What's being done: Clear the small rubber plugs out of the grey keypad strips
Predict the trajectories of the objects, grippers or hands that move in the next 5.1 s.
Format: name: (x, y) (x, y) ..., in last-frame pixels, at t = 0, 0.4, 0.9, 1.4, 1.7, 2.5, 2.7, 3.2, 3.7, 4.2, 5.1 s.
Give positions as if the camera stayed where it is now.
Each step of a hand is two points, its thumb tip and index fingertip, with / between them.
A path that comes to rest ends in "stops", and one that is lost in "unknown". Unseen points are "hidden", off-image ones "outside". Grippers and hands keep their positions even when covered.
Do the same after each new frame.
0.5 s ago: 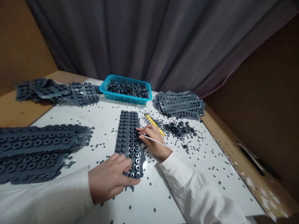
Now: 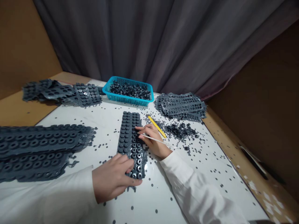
thin white stick tool: (157, 141) (156, 142) (161, 137) (158, 133) (154, 136) (154, 134) (155, 132) (162, 130) (157, 134) (165, 127) (161, 127)
left hand: (126, 183)/(142, 183) (126, 183)/(142, 183) (126, 183)/(142, 183) (126, 182)/(142, 184) (126, 183)/(142, 184) (126, 183)/(142, 183) (126, 183)/(142, 183) (127, 182)/(142, 183) (126, 182)/(142, 183) (134, 129)/(135, 127) (135, 125)/(135, 126)
right hand: (140, 135)/(139, 136) (138, 136)/(137, 136) (143, 132)/(143, 133) (144, 127)/(142, 128) (138, 131)/(138, 132) (139, 126)/(137, 125) (142, 122)/(141, 123) (144, 127)/(143, 129) (144, 125)/(142, 126) (150, 121)/(148, 122) (142, 125)/(142, 126)

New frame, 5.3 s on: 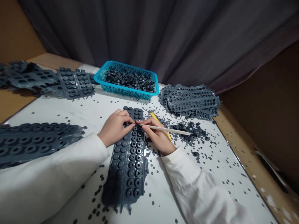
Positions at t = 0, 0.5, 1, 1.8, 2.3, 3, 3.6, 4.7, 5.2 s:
thin white stick tool: (167, 129) (166, 132) (165, 133) (165, 134) (164, 136) (167, 132) (167, 129) (161, 140) (166, 134)

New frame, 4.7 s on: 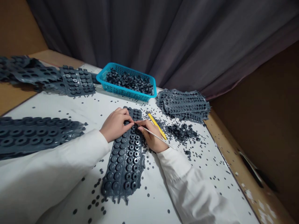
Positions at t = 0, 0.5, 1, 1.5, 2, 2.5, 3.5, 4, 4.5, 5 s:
thin white stick tool: (158, 138) (162, 132) (161, 134) (169, 129) (163, 133) (161, 132) (161, 125) (156, 127) (163, 123) (160, 125)
left hand: (133, 122)/(133, 124) (133, 122)/(132, 124) (134, 122)/(133, 124) (132, 124)/(133, 122) (132, 124)/(132, 119) (131, 125)/(134, 114) stops
right hand: (139, 128)/(137, 127) (141, 126)/(140, 126) (140, 126)/(138, 126) (148, 120)/(147, 120) (144, 126)/(144, 126) (146, 119)/(144, 119) (145, 114)/(143, 113) (139, 118)/(137, 117) (145, 119)/(144, 120) (145, 115)/(143, 114)

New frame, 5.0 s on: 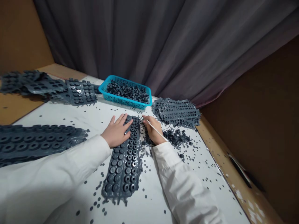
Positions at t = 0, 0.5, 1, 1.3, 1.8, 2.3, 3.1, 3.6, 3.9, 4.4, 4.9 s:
thin white stick tool: (156, 130) (153, 130) (152, 133) (159, 128) (151, 131) (150, 127) (151, 123) (152, 122) (157, 120) (154, 121) (150, 124)
right hand: (143, 121)/(141, 121) (137, 126)/(134, 125) (140, 122)/(138, 121) (144, 122)/(142, 122) (141, 121)/(139, 120) (137, 123)/(135, 122) (137, 120)/(136, 119) (142, 116)/(140, 115) (143, 117)/(141, 118) (142, 118)/(140, 118) (140, 118)/(139, 117)

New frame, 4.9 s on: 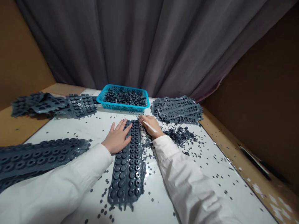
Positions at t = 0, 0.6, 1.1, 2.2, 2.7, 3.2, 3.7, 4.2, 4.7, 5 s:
thin white stick tool: (150, 126) (160, 118) (157, 121) (165, 116) (167, 199) (170, 206) (170, 193) (168, 199) (182, 162) (179, 159)
left hand: (130, 135)/(131, 125) (130, 135)/(131, 122) (129, 130)/(126, 119) (131, 121)/(129, 124) (133, 133)/(134, 123) (134, 134)/(134, 125) (138, 143)/(134, 132) (130, 189)/(132, 163) (132, 165)/(132, 151) (131, 126)/(129, 118)
right hand: (139, 121)/(138, 120) (145, 116)/(144, 118) (143, 118)/(143, 119) (141, 114)/(143, 116) (138, 192)/(137, 190) (137, 183)/(137, 184) (140, 178)/(139, 181) (142, 175)/(139, 177) (157, 146)/(158, 148) (154, 147)/(156, 151)

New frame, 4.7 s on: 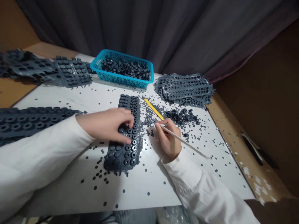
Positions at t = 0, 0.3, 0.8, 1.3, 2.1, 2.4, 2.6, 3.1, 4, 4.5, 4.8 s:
grey rubber keypad strip: (125, 129) (125, 129) (127, 130) (134, 140) (132, 139) (133, 137) (131, 137) (126, 149) (126, 148) (127, 148) (124, 147)
thin white stick tool: (182, 141) (179, 138) (183, 140) (191, 150) (184, 135) (183, 132) (184, 131) (173, 152) (167, 159) (176, 150) (168, 157)
left hand: (128, 139)/(129, 126) (130, 102)/(128, 93) (135, 97)/(132, 99) (145, 120)/(141, 115) (143, 120)/(140, 114) (139, 115)/(137, 108) (136, 123)/(133, 101) (133, 132)/(130, 114) (134, 129)/(125, 114) (133, 128)/(126, 114) (131, 126)/(125, 112)
right hand: (156, 124)/(157, 126) (154, 124)/(155, 128) (155, 126)/(155, 129) (160, 132)/(161, 134) (159, 129)/(159, 131) (158, 127)/(159, 129) (161, 123)/(161, 126) (144, 134)/(143, 135) (140, 136)/(138, 137) (151, 126)/(150, 125) (139, 139)/(138, 139)

